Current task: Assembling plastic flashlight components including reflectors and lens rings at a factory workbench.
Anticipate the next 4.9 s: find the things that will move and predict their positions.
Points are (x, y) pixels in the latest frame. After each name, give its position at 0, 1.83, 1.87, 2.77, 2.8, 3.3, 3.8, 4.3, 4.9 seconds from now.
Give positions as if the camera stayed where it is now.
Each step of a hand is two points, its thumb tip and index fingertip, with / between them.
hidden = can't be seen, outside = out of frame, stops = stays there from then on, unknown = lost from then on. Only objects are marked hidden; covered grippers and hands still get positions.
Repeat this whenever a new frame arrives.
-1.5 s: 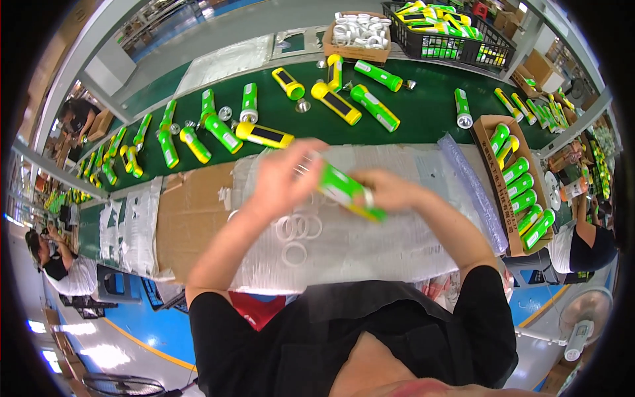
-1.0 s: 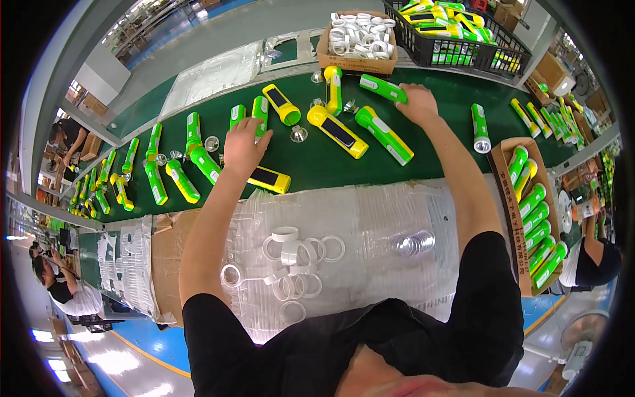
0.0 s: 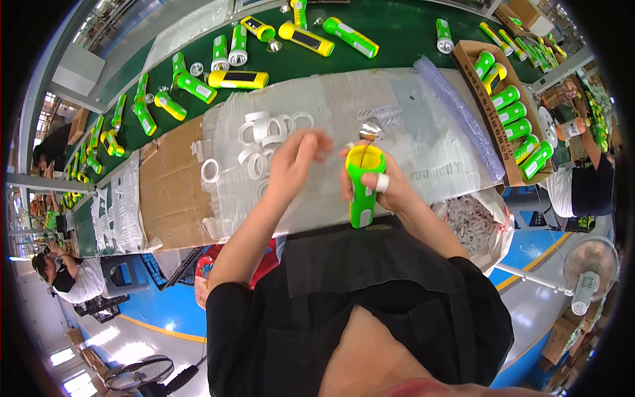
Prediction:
green and yellow flashlight: (364, 185) (354, 205) (351, 205) (332, 148) (332, 149) (336, 153) (341, 155) (345, 162) (353, 156)
white plastic lens ring: (302, 122) (302, 122) (302, 122) (318, 110) (318, 109) (335, 115) (356, 120) (367, 117) (368, 110)
left hand: (310, 136)/(324, 130) (347, 171)/(362, 154) (347, 170)/(361, 154) (328, 134)/(321, 111) (329, 134)/(323, 109) (336, 147)/(336, 114) (366, 143)/(358, 114) (377, 137)/(368, 110) (378, 129)/(367, 105)
right hand: (365, 175)/(343, 150) (351, 171)/(338, 161) (350, 169)/(337, 159) (322, 124)/(318, 106) (323, 124)/(318, 107) (352, 127)/(346, 90) (370, 136)/(361, 106) (370, 135)/(377, 104) (371, 110)/(390, 86)

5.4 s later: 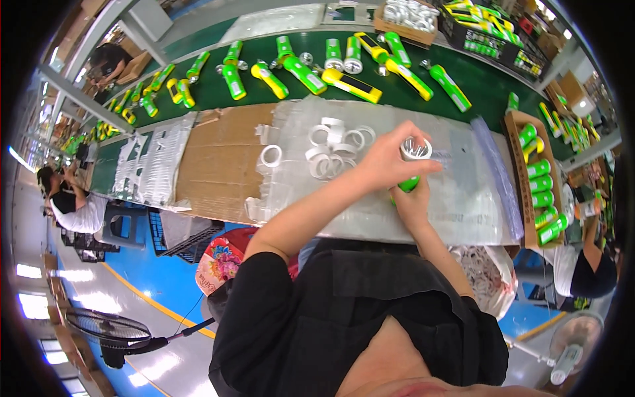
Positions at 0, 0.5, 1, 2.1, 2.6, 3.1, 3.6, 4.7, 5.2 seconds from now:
green and yellow flashlight: (411, 169) (358, 93) (323, 43) (345, 42) stops
green and yellow flashlight: (450, 87) (450, 87) (453, 97) (414, 217) (445, 214) (425, 207) (414, 163) (419, 167) (423, 172)
white plastic lens ring: (416, 149) (330, 68) hidden (350, 56) stops
white plastic lens ring: hidden hidden hidden (369, 132) (369, 132) (369, 132) (364, 134) (425, 141) (436, 150)
clear plastic lens disc: hidden hidden hidden hidden (423, 153) (423, 177) (415, 142) (423, 142) (435, 149)
left hand: (433, 164)/(422, 141) (341, 70)/(336, 60) (329, 47)/(322, 43) (422, 180)/(436, 179) (422, 163)/(425, 139) (414, 182)/(428, 168) (375, 135)/(379, 107) (414, 170)/(423, 141) (432, 172)/(433, 147)
right hand: (382, 181)/(401, 158) (412, 100)/(413, 92) (438, 89)/(447, 75) (401, 185)/(387, 177) (454, 182)/(438, 172) (418, 181)/(406, 167) (416, 144)/(408, 130) (427, 156)/(432, 124) (440, 167)/(443, 141)

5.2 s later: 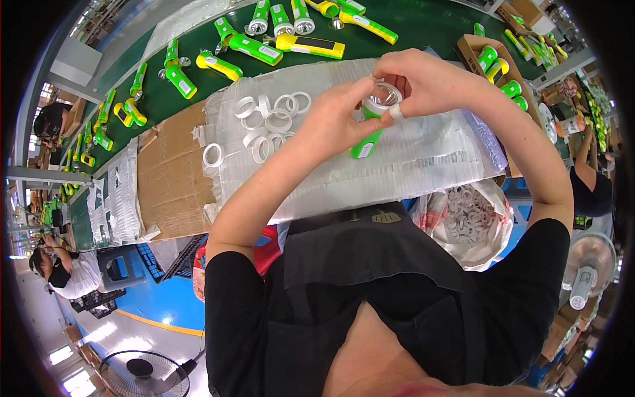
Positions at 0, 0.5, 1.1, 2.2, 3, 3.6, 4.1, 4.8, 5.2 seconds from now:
green and yellow flashlight: (371, 127) (371, 123) (371, 123) (417, 16) (411, 9) stops
yellow flashlight with solar panel: (311, 47) (311, 47) (311, 47) (323, 46) (162, 149) (149, 131) stops
green and yellow flashlight: (256, 50) (256, 50) (256, 50) (256, 50) (256, 50) (207, 43) (169, 155) (169, 155) hidden
yellow and green flashlight: (219, 66) (219, 66) (219, 66) (219, 66) (219, 66) (212, 66) (149, 149) (168, 135) (178, 128)
green and yellow flashlight: (181, 81) (181, 81) (181, 81) (181, 81) (181, 81) (228, 72) (146, 153) (161, 133) (161, 133)
yellow and green solar flashlight: (369, 27) (369, 27) (369, 27) (369, 27) (265, 33) (234, 40) (188, 129) (195, 133) (195, 133)
green and yellow flashlight: (224, 29) (224, 29) (224, 29) (224, 29) (224, 29) (224, 29) (224, 29) (224, 29) (254, 20)
green and yellow flashlight: (349, 5) (349, 5) (349, 5) (349, 5) (349, 5) (349, 5) (349, 5) (349, 5) (366, 1)
white plastic lens ring: (382, 97) (382, 89) (383, 85) hidden (403, 14) stops
left hand: (386, 122)/(379, 95) (390, 116)/(381, 90) (390, 113)/(378, 89) (330, 57)/(345, 44) (162, 152)/(165, 134) (227, 60)/(216, 65) (171, 153)/(161, 138) (206, 60)/(192, 49) (268, 18)/(262, 20)
right hand: (391, 114)/(390, 85) (380, 102)/(392, 78) (382, 104)/(389, 80) (413, 21)/(430, 13) (294, 57)/(300, 31) (231, 54)/(233, 55) (175, 139)/(184, 134) (312, 7)/outside (346, 10)/(348, 2)

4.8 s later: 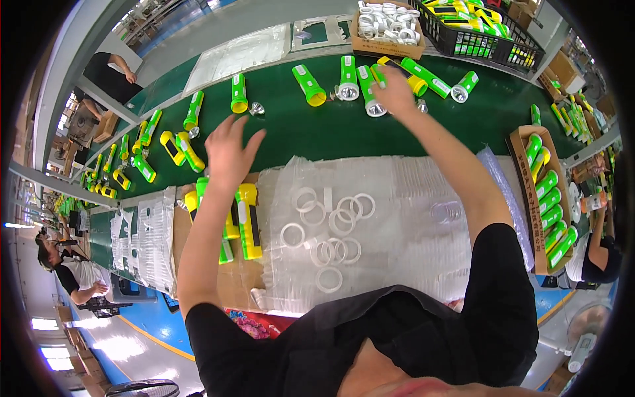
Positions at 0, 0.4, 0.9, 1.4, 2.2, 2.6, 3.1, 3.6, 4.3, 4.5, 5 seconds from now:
yellow and green flashlight: (215, 213) (225, 205) stops
green and yellow flashlight: (309, 84) (308, 85) (395, 170) (388, 173) stops
yellow and green solar flashlight: (405, 76) (405, 76) (425, 99) (420, 151) (412, 192) stops
green and yellow flashlight: (426, 76) (425, 78) (428, 77) (427, 77) (447, 131) (413, 141) (383, 145) (377, 167) (384, 189) (357, 204) (346, 208)
green and yellow flashlight with white rim: (533, 149) (533, 149) (533, 149) (533, 149) (533, 149) (528, 150) (533, 134) (424, 101) (438, 104) stops
yellow solar flashlight with white rim: (540, 163) (540, 163) (540, 163) (540, 163) (540, 163) (533, 165) (530, 144) (426, 73) (459, 98) stops
green and yellow flashlight with white rim: (546, 185) (546, 185) (546, 185) (546, 185) (546, 185) (546, 185) (546, 185) (546, 185) (540, 179) (537, 174) (496, 108)
green flashlight with white rim: (549, 201) (549, 201) (549, 201) (549, 201) (549, 201) (549, 201) (549, 201) (549, 201) (543, 199) (540, 192) (514, 106)
left hand: (259, 131)/(243, 114) (323, 82)/(315, 82) (395, 198)/(401, 176) (409, 171)/(402, 150) (450, 170)/(439, 140) (418, 172)/(409, 149) (392, 177)/(382, 150) (385, 201)/(380, 173) (393, 223)/(386, 196) (373, 236)/(363, 208) (369, 237)/(354, 211)
right hand: (373, 82)/(377, 67) (402, 82)/(404, 72) (437, 114)/(439, 92) (423, 67)/(433, 57) (448, 146)/(434, 138) (535, 180)/(524, 149) (530, 149)/(536, 122) (409, 79)/(434, 76) (544, 210)/(534, 173) (543, 201)/(530, 170) (494, 94)/(496, 78)

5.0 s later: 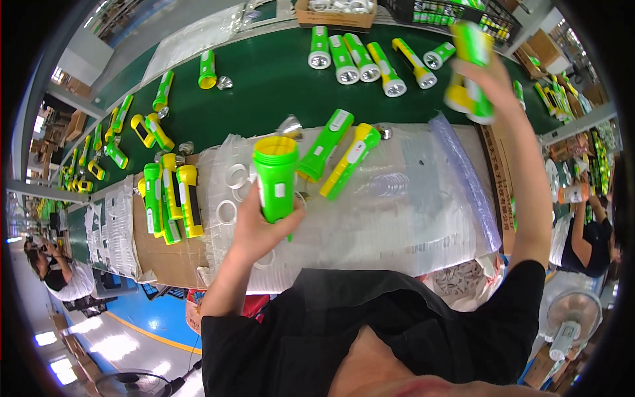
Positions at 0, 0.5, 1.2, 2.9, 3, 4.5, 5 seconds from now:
green and yellow flashlight: (276, 180) (277, 199) (366, 276) (452, 277) (453, 278) (352, 226) (336, 221)
green and yellow flashlight with white rim: (460, 77) (307, 64) (337, 73) stops
green flashlight with white rim: (476, 71) (290, 77) (250, 98) stops
white plastic lens ring: hidden hidden hidden hidden hidden (233, 214) (243, 191)
clear plastic lens disc: hidden hidden hidden (430, 291) (437, 311) (356, 198) (334, 198)
left hand: (302, 210)/(287, 183) (299, 229)/(283, 198) (331, 242)/(335, 224) (418, 286)/(449, 268) (419, 312)/(456, 300) (245, 213)/(234, 194) (259, 211)/(244, 203)
right hand: (457, 61)/(463, 46) (271, 55)/(304, 31) (364, 281)/(349, 231) (483, 261)/(470, 238) (485, 262)/(472, 239) (348, 212)/(340, 179) (329, 211)/(324, 180)

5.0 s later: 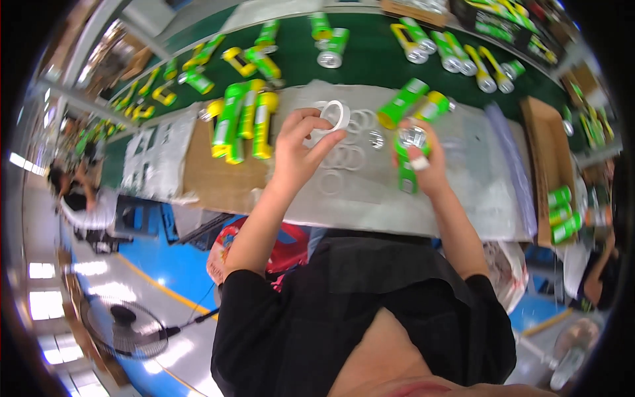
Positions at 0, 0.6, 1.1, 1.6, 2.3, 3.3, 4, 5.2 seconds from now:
yellow and green solar flashlight: (429, 109) (429, 109) (429, 109) (429, 109) (429, 109) (429, 109) (429, 109) (444, 183)
green and yellow flashlight: (410, 159) (417, 169) (431, 174) (431, 176) (431, 177) (432, 168) (398, 238) (400, 52)
white plastic lens ring: (332, 117) (408, 139) (440, 152) (446, 148) (448, 146) (447, 139) (399, 237) (393, 62)
clear plastic lens disc: (412, 138) (428, 145) (443, 153) hidden hidden hidden (396, 236) (391, 62)
left hand: (342, 139)/(330, 128) (408, 166)/(416, 141) (436, 180)/(443, 155) (446, 173)/(448, 148) (449, 170)/(448, 147) (449, 164)/(445, 140) (419, 239)/(442, 219) (437, 139)/(430, 127)
right hand: (408, 146)/(404, 123) (415, 153)/(409, 125) (448, 173)/(446, 143) (438, 160)/(464, 143) (448, 155)/(469, 143) (444, 146)/(466, 130) (402, 265)/(395, 252) (452, 166)/(438, 147)

